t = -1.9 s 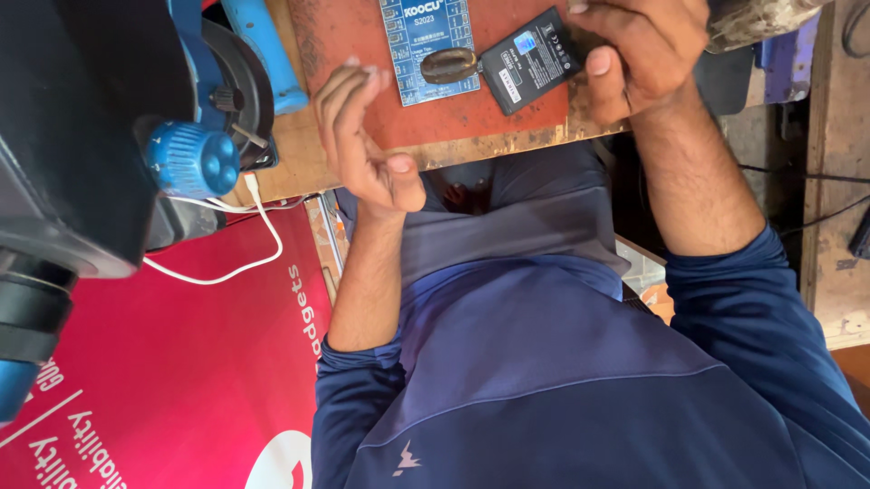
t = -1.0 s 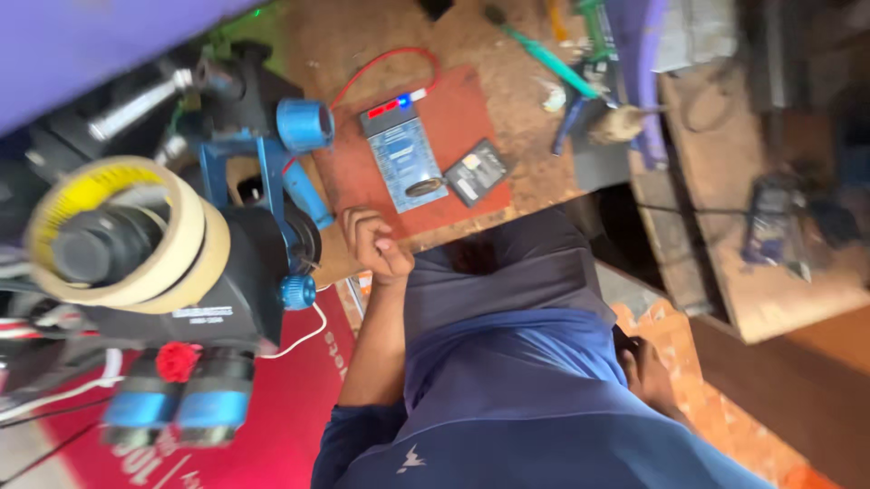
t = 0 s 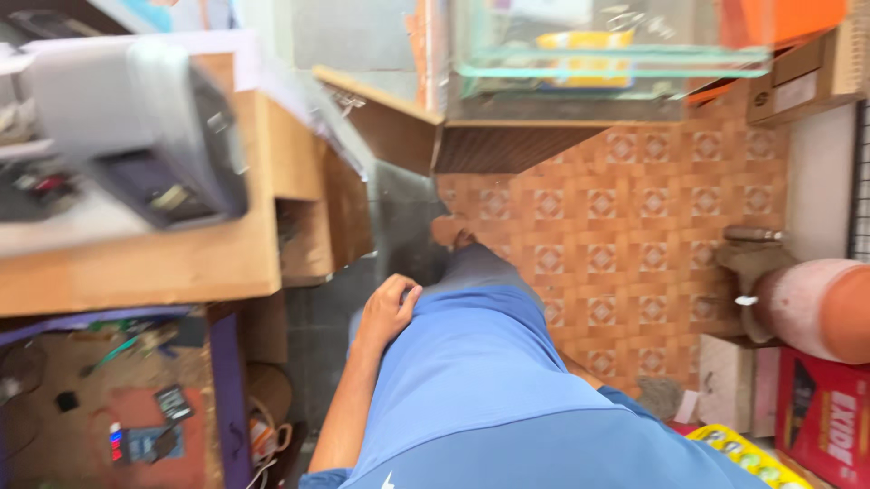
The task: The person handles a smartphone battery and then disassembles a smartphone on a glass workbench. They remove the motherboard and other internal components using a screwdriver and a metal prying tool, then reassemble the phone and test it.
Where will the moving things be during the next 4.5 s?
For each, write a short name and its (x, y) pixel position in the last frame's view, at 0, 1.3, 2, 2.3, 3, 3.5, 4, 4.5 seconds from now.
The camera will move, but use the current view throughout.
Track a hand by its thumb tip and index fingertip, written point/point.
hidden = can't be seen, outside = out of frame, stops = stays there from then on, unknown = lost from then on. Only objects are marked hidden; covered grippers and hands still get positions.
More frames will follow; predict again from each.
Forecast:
left hand: (419, 289)/(414, 288) (515, 27)/(503, 34) outside outside outside outside outside outside
right hand: (526, 276)/(526, 287) (643, 269)/(637, 274) outside outside outside outside outside outside

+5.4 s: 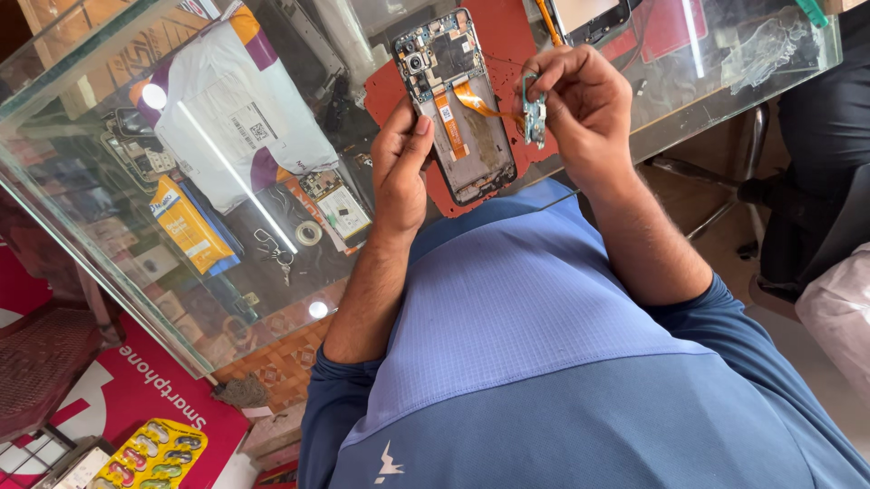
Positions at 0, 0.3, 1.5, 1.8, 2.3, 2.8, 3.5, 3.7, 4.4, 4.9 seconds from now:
opened smartphone frame: (454, 107) (453, 103) (454, 109) (454, 112) (450, 113) (440, 106) (425, 115) (440, 123) (463, 128) (461, 130)
motherboard with orange flex cable: (440, 54) (436, 50) (444, 64) (442, 65) (433, 68) (409, 62) (409, 72) (429, 78) (464, 86) (460, 86)
small blue-green charging board: (534, 114) (533, 110) (528, 130) (530, 136) (528, 147) (536, 129) (546, 104) (527, 154) hidden hidden
left hand: (424, 122)/(443, 92) (425, 118)/(443, 90) (454, 131)/(452, 104) (467, 131)/(452, 100) (460, 126)/(444, 102) (454, 122)/(426, 91) (417, 122)/(410, 96) (430, 124)/(431, 113) (461, 136)/(457, 101) (453, 128)/(456, 98)
right hand: (539, 93)/(543, 87) (549, 91)/(541, 76) (535, 100)/(530, 79) (533, 101)/(521, 83) (525, 105)/(522, 75) (506, 137)/(503, 106) (559, 95)/(552, 84) (537, 103)/(534, 87) (484, 116)/(494, 78) (482, 112)/(485, 74)

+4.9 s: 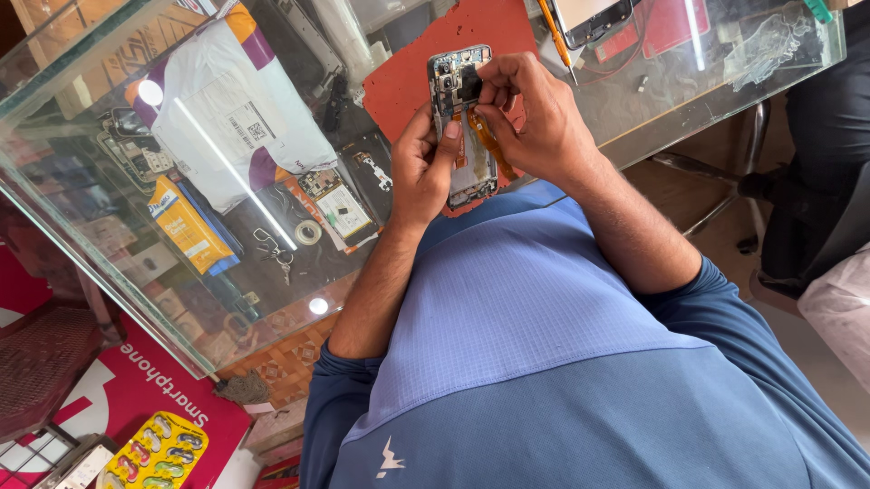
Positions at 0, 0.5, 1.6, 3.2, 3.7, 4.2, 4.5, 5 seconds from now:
opened smartphone frame: (462, 126) (464, 127) (458, 125) (437, 122) (445, 125) stops
motherboard with orange flex cable: (461, 82) (463, 82) (466, 82) (568, 11) (565, 5) outside (589, 6) (604, 1)
left hand: (454, 124)/(457, 94) (455, 122)/(458, 94) (450, 119)/(437, 87) (423, 118)/(388, 76) (429, 112)/(405, 75) stops
right hand: (484, 108)/(487, 70) (487, 107)/(487, 76) (479, 110)/(478, 85) (579, 35)/(608, 13) outside unknown

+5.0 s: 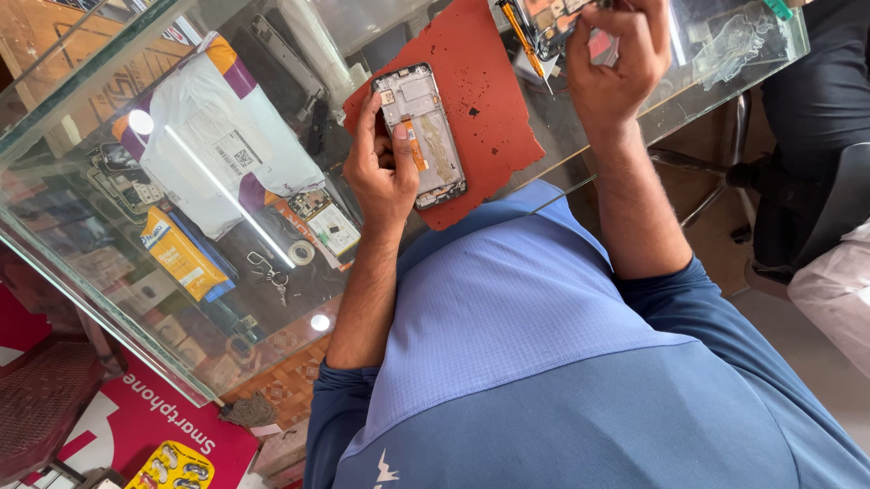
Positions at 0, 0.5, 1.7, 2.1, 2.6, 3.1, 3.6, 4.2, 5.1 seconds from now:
opened smartphone frame: (420, 136) (421, 136) (416, 131) (413, 127) (421, 148) (425, 152) (433, 148) (453, 142) (445, 130)
motherboard with orange flex cable: (557, 16) (562, 14) (547, 29) (541, 34) (561, 14) stops
left hand: (401, 127)/(377, 94) (402, 127)/(379, 95) (390, 126)/(353, 92) (391, 128)/(352, 96) (397, 139)/(369, 105) (402, 143)/(373, 108) (403, 144)/(365, 109) (437, 143)/(445, 104) (435, 158)/(406, 102)
right hand: (588, 15)/(596, 16) (589, 14)/(602, 24) (582, 4)/(591, 29) (576, 26)/(576, 32) (585, 30)/(589, 32) (553, 56)/(553, 56) (473, 152)/(478, 150) (494, 139)/(484, 151) (496, 118)/(487, 125)

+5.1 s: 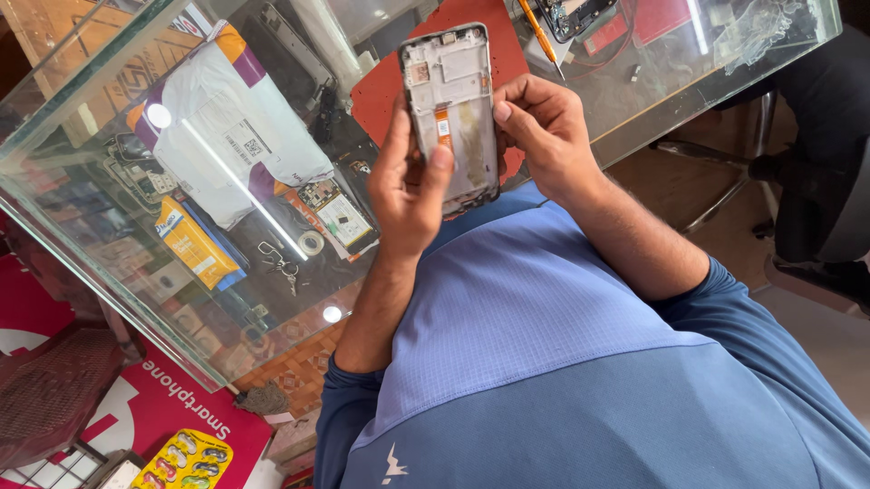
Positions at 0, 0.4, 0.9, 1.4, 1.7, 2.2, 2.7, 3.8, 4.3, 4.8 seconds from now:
opened smartphone frame: (450, 120) (476, 109) (478, 115) (479, 113) (482, 111) (479, 123) (459, 146) (452, 153) (442, 157) (445, 159)
left hand: (440, 149)/(409, 91) (497, 169)/(453, 97) (457, 126)/(453, 85) (459, 126)/(457, 85) (471, 142)/(450, 85) (459, 141)/(452, 100) (459, 176)/(449, 138) (464, 192)/(438, 158) (454, 191)/(434, 172) (449, 191)/(434, 167)
right hand: (503, 106)/(493, 113) (515, 97)/(500, 104) (528, 111)/(518, 106) (529, 109)/(518, 105) (530, 101)/(518, 104) (524, 118)/(513, 118) (490, 132)/(490, 130) (464, 121)/(460, 114) (460, 127)/(462, 110) (479, 105)/(480, 106)

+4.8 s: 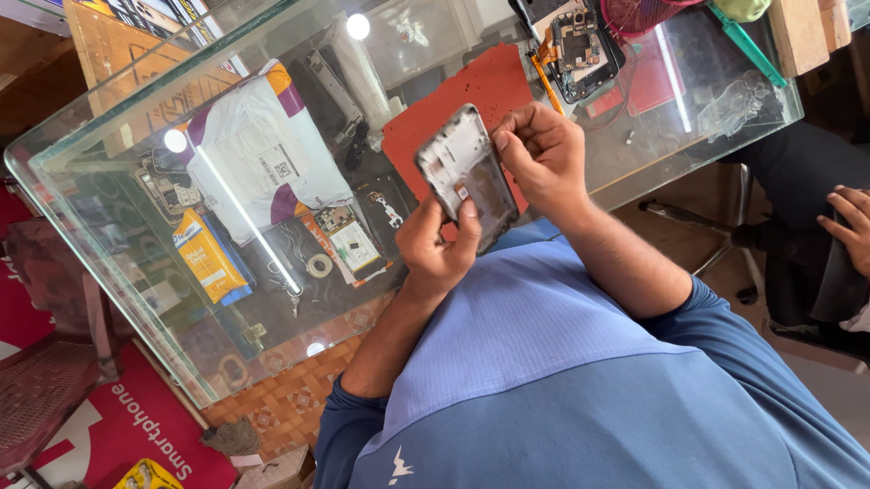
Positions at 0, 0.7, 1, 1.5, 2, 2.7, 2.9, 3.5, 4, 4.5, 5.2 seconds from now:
opened smartphone frame: (468, 177) (457, 176) (456, 176) (464, 180) (473, 184) (473, 180) (474, 179) (478, 178) (446, 168) (438, 161) (440, 161)
left hand: (469, 203)/(459, 180) (442, 185)/(451, 165) (442, 184)/(451, 164) (445, 181)/(458, 162) (459, 177)/(473, 165) (456, 177)/(469, 163) (459, 176)/(470, 160) (464, 176)/(475, 164) (433, 168)/(439, 153) (425, 165)/(429, 148) (426, 166)/(430, 148)
right hand: (500, 134)/(501, 135) (490, 152)/(472, 125) (494, 146)/(491, 137) (511, 160)/(514, 145) (530, 163)/(517, 157) (519, 165)/(515, 154) (523, 168)/(521, 157) (527, 173)/(526, 160) (568, 135)/(557, 133) (583, 119)/(578, 91) (608, 102)/(616, 73)

